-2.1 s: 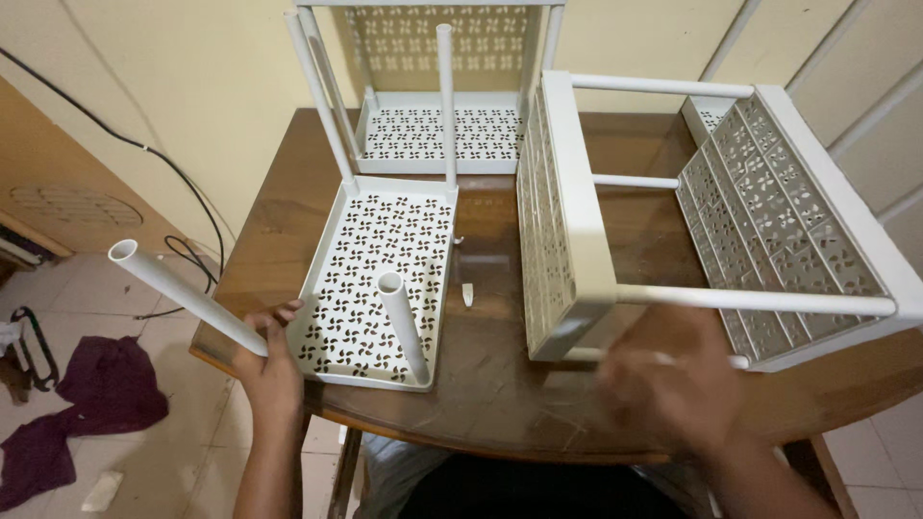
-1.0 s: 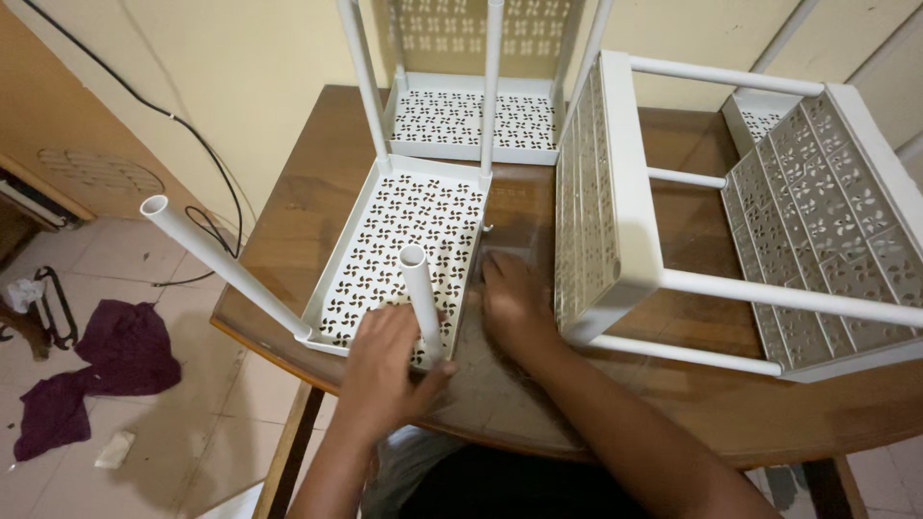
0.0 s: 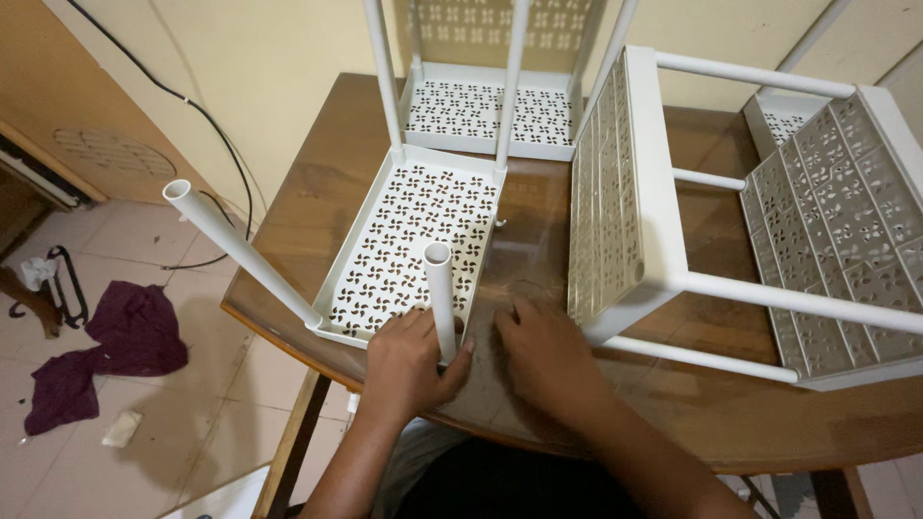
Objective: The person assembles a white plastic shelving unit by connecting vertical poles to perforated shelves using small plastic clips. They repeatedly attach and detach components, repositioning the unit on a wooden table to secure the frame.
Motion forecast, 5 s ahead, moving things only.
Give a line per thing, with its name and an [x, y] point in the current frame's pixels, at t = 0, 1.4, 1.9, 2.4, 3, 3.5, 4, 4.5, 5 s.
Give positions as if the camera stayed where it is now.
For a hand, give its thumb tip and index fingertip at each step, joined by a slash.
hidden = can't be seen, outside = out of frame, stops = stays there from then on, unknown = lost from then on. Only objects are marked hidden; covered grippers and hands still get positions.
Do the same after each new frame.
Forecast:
white two-tier shelf unit: [733, 223] [733, 223] [733, 223] [733, 223] [733, 223] [733, 223] [750, 242] [781, 208] [727, 185]
small white plastic hook clip: hidden [462, 308] [461, 305] [471, 309] [487, 315] stops
left hand: [468, 346]/[456, 326] [464, 343]/[454, 300] [463, 342]/[455, 292] [462, 339]/[463, 312] [461, 337]/[462, 308] stops
right hand: [513, 347]/[508, 328] [482, 327]/[471, 317] [475, 324]/[469, 307] [471, 333]/[461, 318] [499, 331]/[505, 322] [769, 315]/[746, 298] [844, 292]/[804, 308] [697, 280]/[705, 279] [594, 293]/[598, 298]

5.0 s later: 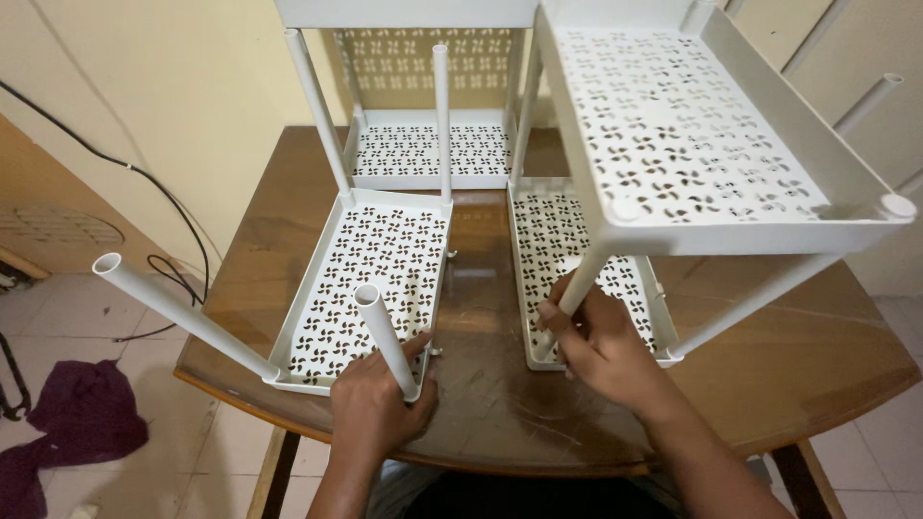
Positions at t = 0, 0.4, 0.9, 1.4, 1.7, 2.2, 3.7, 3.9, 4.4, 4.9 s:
white perforated tray with four poles: [369, 293] [367, 292] [366, 289] [368, 273] stops
white two-tier shelf unit: [656, 195] [655, 194] [651, 189] [653, 195] [651, 190] [660, 190] [656, 193] [656, 190] [651, 179] [641, 181]
left hand: [430, 376]/[425, 332] [428, 378]/[423, 332] [437, 383]/[415, 331] [399, 369]/[332, 333] [485, 395]/[496, 385] [639, 242]/[655, 211] [606, 246]/[655, 212] [586, 238]/[555, 177] [585, 250]/[600, 240] [580, 261]/[593, 261]
right hand: [546, 310]/[552, 314] [546, 307]/[548, 310] [593, 258]/[569, 246] [596, 254]/[576, 244] [582, 254]/[550, 251] [580, 238]/[597, 224] [559, 262]/[535, 257] [595, 270]/[563, 258] [579, 218]/[609, 202] [547, 190]/[589, 223]

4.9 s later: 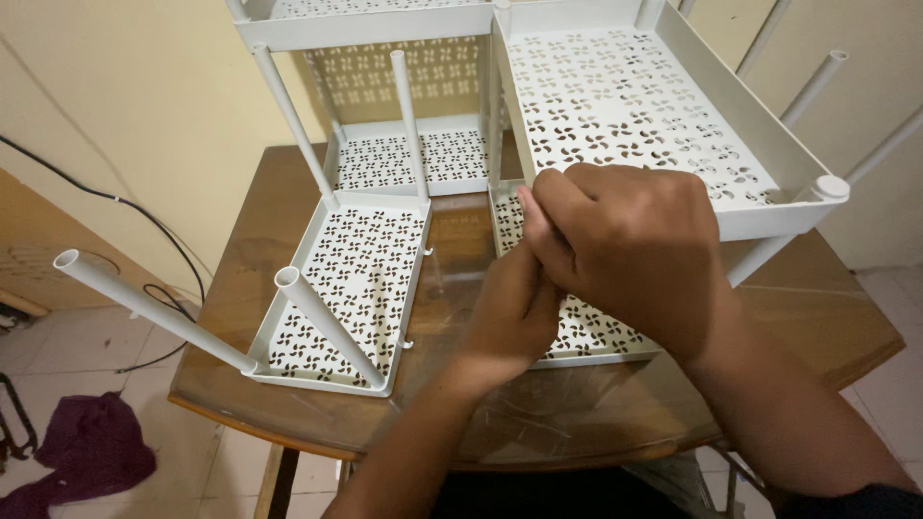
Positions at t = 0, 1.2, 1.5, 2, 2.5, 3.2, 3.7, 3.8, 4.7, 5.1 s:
white two-tier shelf unit: [613, 176] [617, 178] [616, 174] [627, 188] [663, 226] [657, 215] [667, 223] [684, 228] [700, 258] [663, 209]
left hand: [559, 260]/[574, 259] [559, 251]/[563, 262] [566, 247]/[570, 255] [558, 273]/[566, 265] [597, 396]/[590, 351] [605, 418]/[592, 364] [616, 479]/[613, 399] [625, 464]/[632, 396] [606, 311]/[551, 182] [562, 234]/[564, 159]
right hand: [516, 195]/[562, 222] [505, 173]/[547, 220] [511, 166]/[547, 214] [528, 171]/[567, 217] [904, 110]/[840, 165] [913, 186]/[868, 199] outside/[845, 231] outside/[837, 235] [619, 223]/[629, 179] [545, 235]/[550, 193]

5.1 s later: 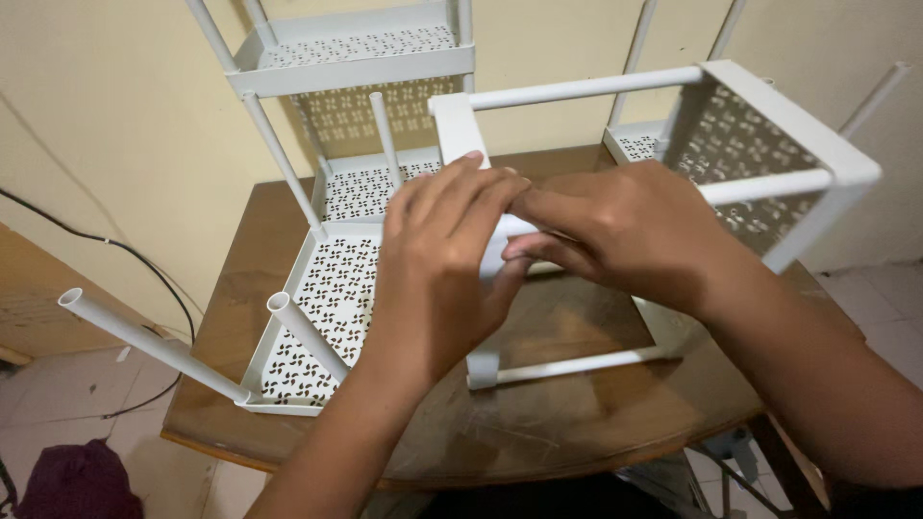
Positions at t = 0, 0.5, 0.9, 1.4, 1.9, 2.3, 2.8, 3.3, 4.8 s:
white two-tier shelf unit: [613, 223] [573, 196] [559, 189] [552, 188] [550, 190] [549, 189] [543, 186] [541, 187] [575, 229]
left hand: [525, 252]/[518, 184] [480, 213]/[473, 160] [473, 208]/[461, 137] [451, 192]/[453, 139] [445, 189]/[452, 142] [444, 186]/[455, 145] [444, 191]/[453, 143] [435, 201]/[450, 152] [451, 184]/[434, 108]
right hand: [509, 254]/[512, 214] [475, 224]/[478, 185] [467, 202]/[466, 163] [456, 200]/[455, 161] [461, 192]/[453, 161] [460, 191]/[455, 160] [465, 189]/[473, 170] [471, 205]/[470, 181] [465, 199]/[462, 113]

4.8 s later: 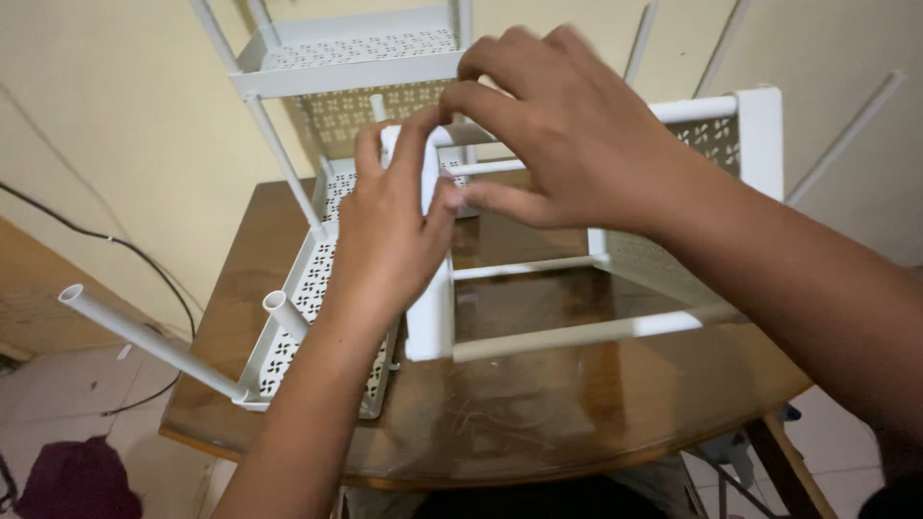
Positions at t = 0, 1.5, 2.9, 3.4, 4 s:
white two-tier shelf unit: [570, 231] [581, 249] [591, 270] [567, 253] [565, 253]
left hand: [449, 187]/[432, 112] [448, 203]/[425, 152] [498, 352]/[499, 319] [501, 349]/[496, 323] [515, 357]/[504, 324]
right hand: [462, 201]/[458, 118] [445, 221]/[448, 184] [501, 360]/[498, 347] [511, 358]/[507, 332] [515, 364]/[535, 351]

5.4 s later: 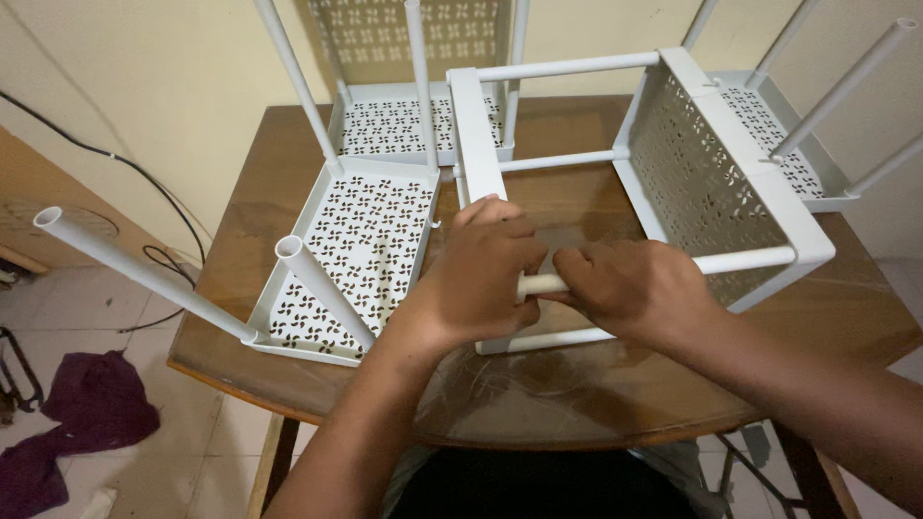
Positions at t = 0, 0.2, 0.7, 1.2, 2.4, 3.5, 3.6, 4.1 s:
white two-tier shelf unit: [606, 195] [602, 193] [603, 195] [610, 197] [625, 188] [629, 199] [628, 191] [649, 167]
left hand: [532, 304]/[528, 278] [527, 300]/[521, 280] [549, 303]/[546, 256] [532, 301]/[543, 257] [534, 280]/[539, 249] [506, 172]/[487, 149] [501, 184]/[483, 155] [504, 240]/[484, 189]
right hand: [549, 298]/[583, 272] [552, 285]/[581, 273] [562, 303]/[572, 266] [529, 305]/[554, 309] [570, 311]/[585, 281] [518, 211]/[536, 218] [528, 207]/[550, 216] [553, 34]/outside

